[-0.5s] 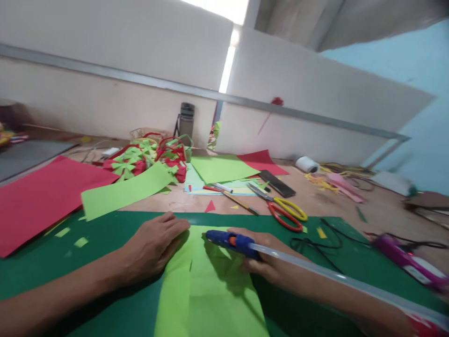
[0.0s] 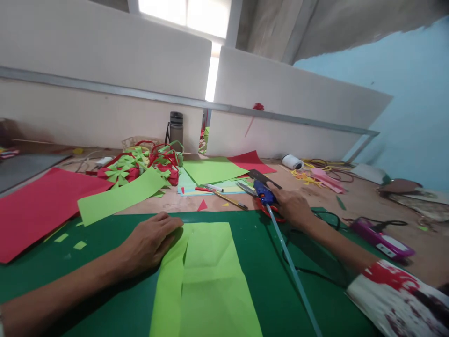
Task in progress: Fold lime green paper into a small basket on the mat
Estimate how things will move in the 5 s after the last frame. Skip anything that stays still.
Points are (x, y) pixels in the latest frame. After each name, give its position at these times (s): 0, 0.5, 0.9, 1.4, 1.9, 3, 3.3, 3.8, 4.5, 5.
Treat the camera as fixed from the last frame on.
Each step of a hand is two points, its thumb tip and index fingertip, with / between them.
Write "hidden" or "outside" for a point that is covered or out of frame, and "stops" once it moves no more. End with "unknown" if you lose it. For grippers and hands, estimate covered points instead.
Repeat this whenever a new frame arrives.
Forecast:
blue hot glue gun: (264, 193) (254, 195) (247, 197) (251, 198) stops
folded lime green paper: (203, 279) (203, 279) (203, 279) (205, 290) (208, 295) (196, 289) (194, 288) (199, 281) (200, 281) (197, 283)
left hand: (175, 234)/(185, 227) (176, 233)/(186, 226) (174, 233)/(184, 227) (175, 233)/(184, 228) (206, 299)/(204, 286) (192, 277)/(190, 282) (185, 270)/(201, 261) (189, 270)/(189, 278) (187, 273)/(185, 281) (191, 270)/(186, 279)
right hand: (275, 200)/(268, 184) (265, 202)/(252, 185) (258, 201)/(248, 191) (249, 277)/(229, 271) (249, 274)/(232, 277) (219, 276)/(203, 272) (215, 273)/(199, 272) (210, 265)/(201, 240) (210, 285)/(204, 240) (201, 264)/(193, 234)

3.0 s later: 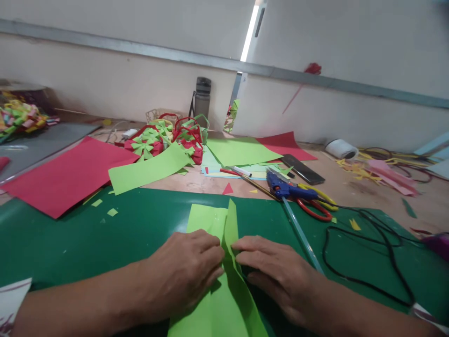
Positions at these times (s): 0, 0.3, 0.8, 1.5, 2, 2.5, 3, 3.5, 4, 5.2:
folded lime green paper: (220, 275) (218, 273) (223, 266) (223, 265) (220, 267) (212, 271) (207, 277) (209, 272) (208, 272) (216, 267)
left hand: (220, 268)/(216, 270) (212, 259)/(229, 253) (216, 259)/(215, 266) (212, 260)/(210, 267) (217, 259)/(212, 266) (216, 254)/(212, 261) (213, 249)/(211, 258) (213, 251)/(212, 259) (213, 254)/(209, 263) (219, 258)/(215, 262)
right hand: (252, 274)/(233, 267) (246, 269)/(228, 265) (238, 257)/(228, 228) (236, 275)/(229, 227) (226, 251)/(217, 219) (220, 244)/(213, 213) (220, 246)/(212, 218) (219, 242)/(211, 215) (221, 245)/(213, 222) (220, 236)/(213, 217)

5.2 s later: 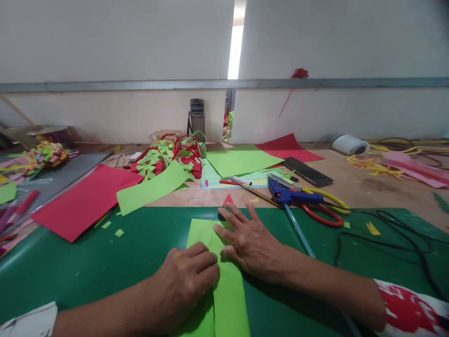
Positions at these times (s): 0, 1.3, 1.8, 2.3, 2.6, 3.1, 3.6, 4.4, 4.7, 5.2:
folded lime green paper: (219, 285) (211, 284) (213, 286) (216, 293) (217, 293) (225, 293) (239, 303) (238, 306) (240, 303) (244, 304)
left hand: (217, 274)/(215, 279) (208, 264)/(220, 239) (209, 265)/(220, 235) (188, 231)/(194, 224) (183, 224)/(180, 229) (196, 253)/(194, 262) (192, 273)/(196, 281) (187, 292)/(187, 299) (189, 287)/(189, 294) (188, 286)/(192, 292)
right hand: (219, 250)/(213, 230) (224, 258)/(213, 238) (232, 262)/(221, 232) (239, 236)/(227, 225) (241, 232)/(228, 223) (224, 246)/(223, 252) (227, 262)/(226, 263) (220, 263)/(214, 271) (220, 260)/(213, 275) (217, 254)/(212, 269)

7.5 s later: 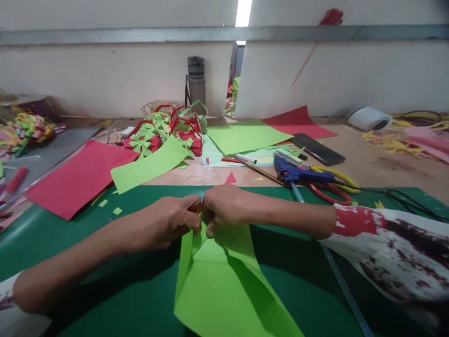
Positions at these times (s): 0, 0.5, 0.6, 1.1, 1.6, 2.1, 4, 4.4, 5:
folded lime green paper: (224, 273) (224, 278) (224, 275) (220, 271) (225, 268) (226, 267) (239, 268) (240, 257) (223, 272)
right hand: (209, 236)/(210, 226) (213, 236)/(211, 224) (218, 233)/(213, 223) (212, 233)/(213, 223) (216, 231)/(214, 219) (223, 220)/(221, 214) unknown

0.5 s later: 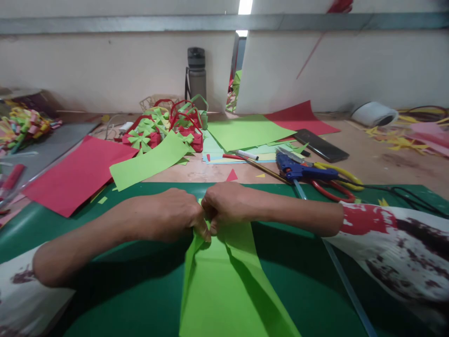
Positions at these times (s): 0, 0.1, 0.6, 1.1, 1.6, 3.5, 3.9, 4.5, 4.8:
folded lime green paper: (226, 275) (226, 273) (221, 269) (227, 266) (228, 264) (241, 266) (242, 255) (225, 270) (232, 266)
left hand: (178, 219)/(211, 243) (177, 218)/(210, 241) (189, 236)/(196, 237) (193, 232)/(196, 234) (198, 234)/(201, 237) (200, 227)/(215, 239) (200, 220)/(211, 231) (209, 224)/(212, 229) (212, 228)/(223, 223)
right hand: (214, 234)/(212, 221) (220, 231)/(214, 220) (214, 231)/(214, 221) (217, 228)/(215, 217) (224, 218)/(222, 211) unknown

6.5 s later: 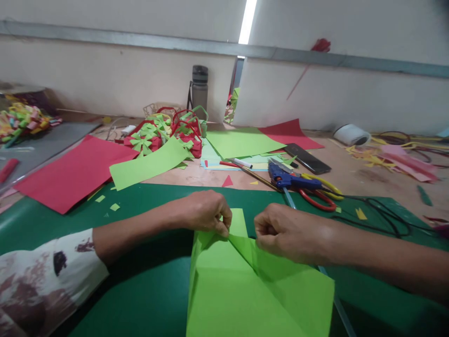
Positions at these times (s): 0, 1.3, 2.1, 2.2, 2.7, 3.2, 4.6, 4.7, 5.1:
folded lime green paper: (246, 279) (232, 265) (232, 266) (232, 266) (238, 273) (243, 276) stops
left hand: (224, 236)/(225, 235) (212, 222)/(219, 238) (209, 229)/(228, 233) (209, 230)/(228, 233) (208, 229)/(226, 234) (209, 229)/(221, 235) (204, 221)/(218, 232) (204, 222)/(219, 232) (205, 223)/(213, 234)
right hand: (268, 244)/(274, 248) (234, 243)/(248, 233) (232, 245)/(245, 235) (231, 245)/(243, 234) (239, 253)/(233, 237) unknown

